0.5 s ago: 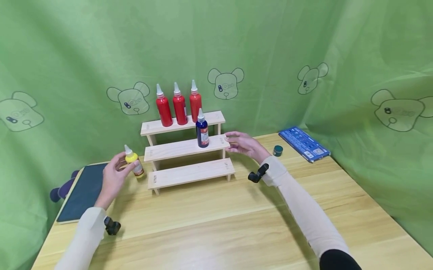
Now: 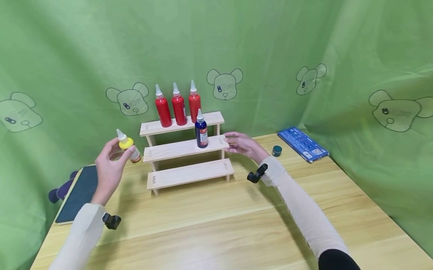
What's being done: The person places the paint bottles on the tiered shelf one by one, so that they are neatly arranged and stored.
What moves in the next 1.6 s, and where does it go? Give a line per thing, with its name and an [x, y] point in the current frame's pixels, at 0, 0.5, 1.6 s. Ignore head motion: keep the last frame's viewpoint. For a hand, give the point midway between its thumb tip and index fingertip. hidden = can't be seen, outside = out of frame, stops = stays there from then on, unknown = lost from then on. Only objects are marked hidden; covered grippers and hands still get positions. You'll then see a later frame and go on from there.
yellow paint bottle: [129, 148] [154, 136] [181, 134]
left hand: [142, 142] [165, 130] [193, 128]

